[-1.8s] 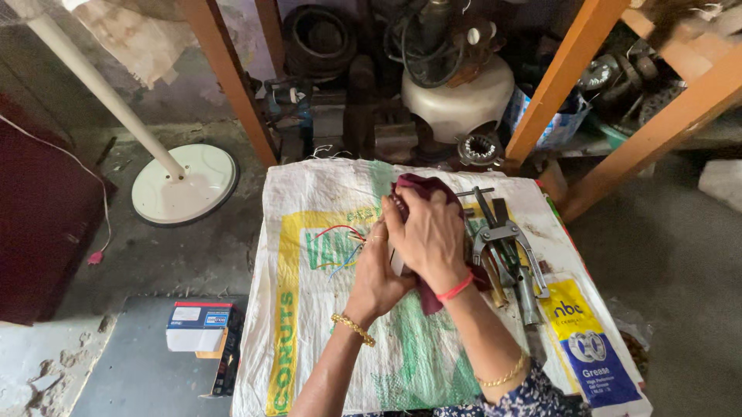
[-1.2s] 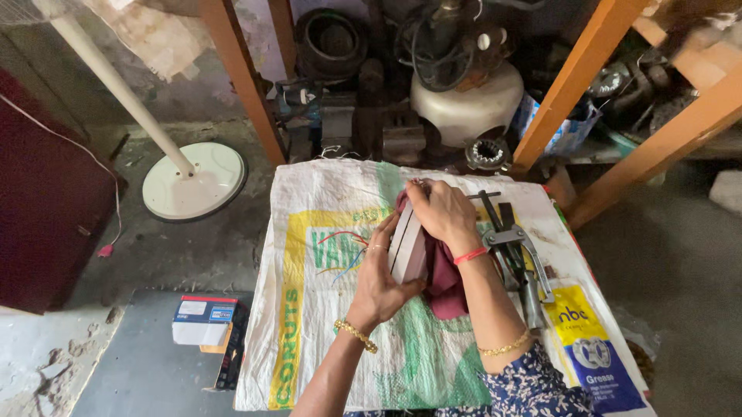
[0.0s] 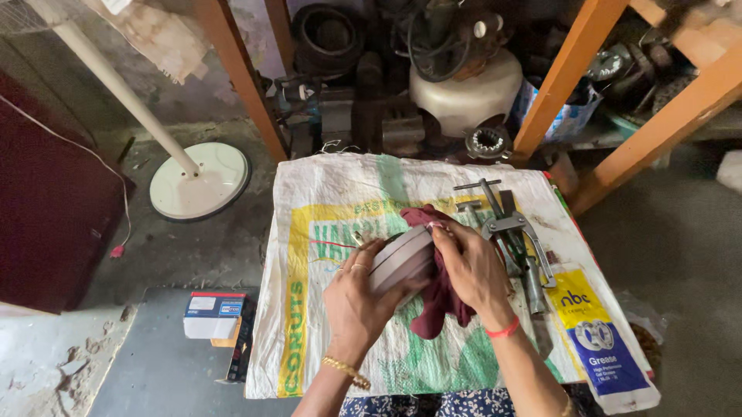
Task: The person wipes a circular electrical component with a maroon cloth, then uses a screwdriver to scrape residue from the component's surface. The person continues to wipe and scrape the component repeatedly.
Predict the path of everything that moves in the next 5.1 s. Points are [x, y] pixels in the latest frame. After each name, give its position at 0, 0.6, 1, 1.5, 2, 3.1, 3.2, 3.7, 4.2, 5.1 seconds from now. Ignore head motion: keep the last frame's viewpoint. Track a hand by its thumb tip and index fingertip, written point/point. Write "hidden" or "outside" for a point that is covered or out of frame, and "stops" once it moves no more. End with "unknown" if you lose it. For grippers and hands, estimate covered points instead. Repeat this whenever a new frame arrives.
round black and white fan motor: [402, 262] [412, 277] [385, 274] [398, 272] [393, 264] [382, 255] [382, 255] [387, 249] [379, 212] [372, 246]
maroon cloth: [437, 287] [452, 289] [438, 252] [482, 322] [498, 298] [498, 298] [498, 298] [472, 320] [446, 231] [458, 293]
left hand: [416, 291]/[378, 244] [422, 305]/[400, 258] [394, 264]/[388, 240] [398, 292]/[380, 241] [318, 254]/[331, 243] [314, 235]/[343, 243] [311, 235]/[342, 246] [315, 219]/[346, 234] [334, 200]/[355, 214] [304, 209]/[308, 205]
right hand: [439, 231]/[435, 229] [469, 261]/[459, 246] [387, 295]/[399, 263] [458, 282]/[472, 270] [422, 302]/[430, 258] [387, 284]/[419, 229] [384, 286]/[420, 228] [456, 297]/[467, 252] [365, 224]/[370, 207] [487, 261]/[500, 234]

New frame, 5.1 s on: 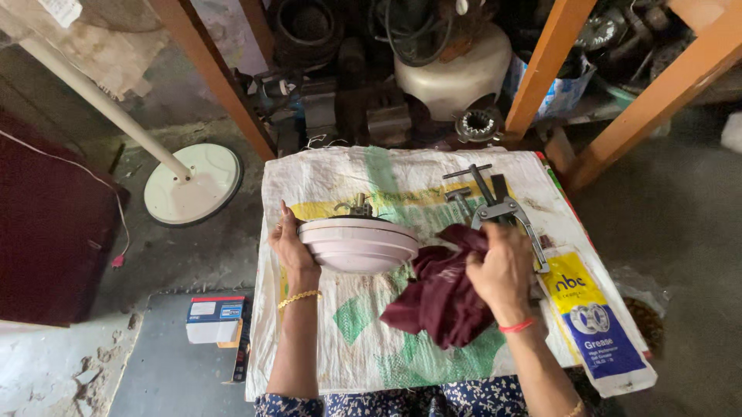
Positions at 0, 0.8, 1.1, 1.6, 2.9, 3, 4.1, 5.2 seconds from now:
round black and white fan motor: [359, 243] [386, 264] [394, 252] [391, 249] [348, 235] [349, 233] [362, 230] [394, 257]
left hand: [286, 212]/[290, 208] [319, 241]/[336, 250] [317, 242]/[338, 249] [311, 240]/[336, 248] [255, 214]/[293, 225] [256, 213]/[294, 225] [337, 217]/[331, 230] [346, 239]/[347, 259]
right hand: [475, 251]/[487, 223] [435, 275]/[432, 247] [439, 266]/[437, 235] [428, 273]/[434, 231] [364, 255]/[382, 226] [367, 253]/[387, 226] [397, 190]/[404, 212] [433, 207]/[435, 225]

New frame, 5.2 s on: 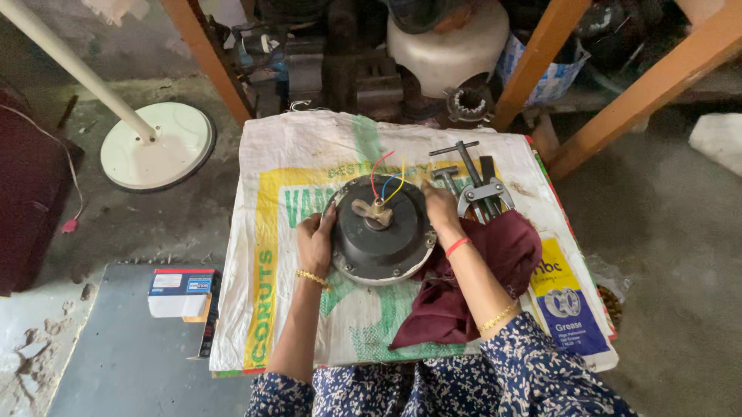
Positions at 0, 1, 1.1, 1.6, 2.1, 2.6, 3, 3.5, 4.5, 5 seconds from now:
round black and white fan motor: [380, 232] [371, 219] stops
green-handled screwdriver: hidden hidden hidden hidden hidden hidden [469, 168] [476, 192] [448, 203] [426, 211]
metal bearing puller: [480, 191] [480, 191] [480, 191] [480, 191] [480, 191] [477, 182] [448, 168] stops
left hand: [334, 209]/[333, 230] [319, 210]/[325, 211] [319, 210]/[325, 210] [319, 213]/[323, 213] stops
right hand: [424, 183]/[424, 202] [414, 173]/[420, 202] [413, 173]/[419, 201] [411, 166]/[418, 183] [491, 178]/[508, 176] [469, 206]/[494, 182] [471, 188]/[479, 174] [479, 202]/[490, 200] [449, 202]/[453, 186] [413, 213]/[422, 198]

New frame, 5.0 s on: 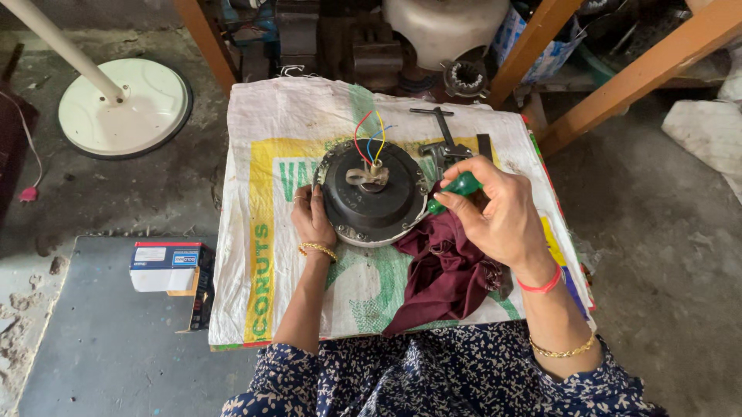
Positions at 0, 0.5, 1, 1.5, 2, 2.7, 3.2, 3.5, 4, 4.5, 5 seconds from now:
green-handled screwdriver: [452, 191] [448, 188] [448, 191] [440, 193] [453, 182] [449, 182] [439, 191] [439, 192] [442, 194] [492, 208] [525, 207]
left hand: [316, 189]/[317, 188] [316, 189]/[317, 189] [315, 188]/[312, 185] [397, 235]/[398, 199] [388, 229]/[400, 200] [389, 226]/[399, 198] [388, 223]/[397, 197] [387, 224]/[396, 196] [389, 227]/[396, 197] [367, 250]/[389, 211] [327, 217]/[330, 165]
right hand: [439, 193]/[448, 177] [434, 191]/[444, 176] [432, 200]/[444, 186] [465, 173]/[468, 195] [461, 158]/[464, 185] [458, 152]/[448, 170] [463, 137]/[455, 171] [468, 136]/[459, 168] [470, 134]/[463, 168] [526, 153]/[517, 186] [583, 154]/[556, 190]

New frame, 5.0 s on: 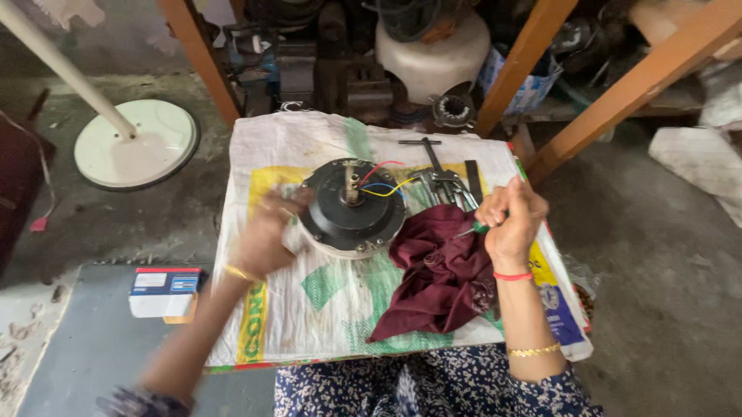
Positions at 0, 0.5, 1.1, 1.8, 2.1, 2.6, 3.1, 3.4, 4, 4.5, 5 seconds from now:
green-handled screwdriver: [480, 227] [444, 200] [413, 204] [397, 206] [396, 209] [396, 208] [398, 199] [398, 195] [393, 191] [398, 196] [393, 192]
left hand: [309, 243]/[310, 196] [379, 242]/[389, 212] [374, 258]/[358, 211] [366, 252]/[353, 211] [366, 253]/[352, 211] [367, 252]/[353, 211] [367, 252]/[353, 210] [367, 251]/[358, 207] [371, 244]/[357, 206] stops
right hand: [521, 179]/[506, 211] [491, 151]/[472, 189] [439, 158]/[432, 190] [427, 159]/[418, 194] [428, 157]/[417, 196] [424, 155]/[415, 193] [424, 150]/[409, 189] [393, 172]/[389, 196] [414, 153]/[410, 183] [431, 146]/[423, 176] [395, 153]/[402, 182]

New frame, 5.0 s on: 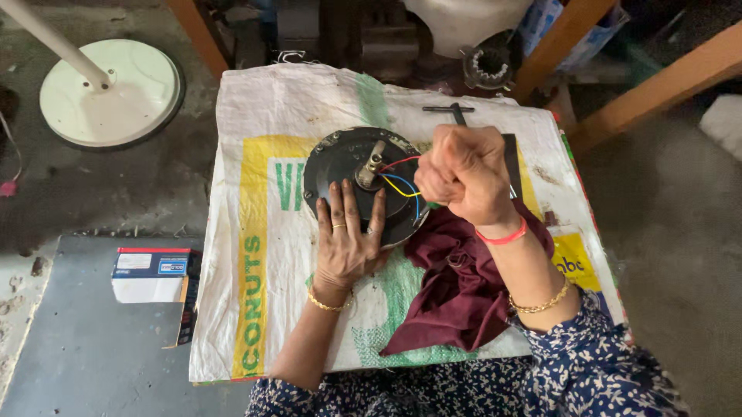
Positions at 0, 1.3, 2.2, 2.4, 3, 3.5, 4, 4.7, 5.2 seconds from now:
round black and white fan motor: [366, 188] [368, 185] [368, 186] [370, 188] [377, 201] [366, 193] [368, 190] [371, 187] [375, 186]
green-handled screwdriver: [446, 197] hidden hidden hidden [517, 237] [516, 237] [522, 244] [499, 227] [466, 210]
left hand: [395, 232]/[380, 189] [388, 227]/[382, 187] [393, 228]/[381, 185] [391, 233]/[381, 188] [357, 259]/[377, 203] [291, 261]/[289, 232] [426, 236]/[427, 198] [384, 249]/[386, 201] [383, 247]/[393, 196]
right hand: [461, 141]/[459, 180] [474, 151]/[466, 189] [483, 145]/[464, 183] [481, 141]/[463, 182] [573, 172]/[546, 203] [566, 174]/[540, 205] [567, 189]/[543, 218] [558, 152]/[526, 198] [534, 129]/[490, 175]

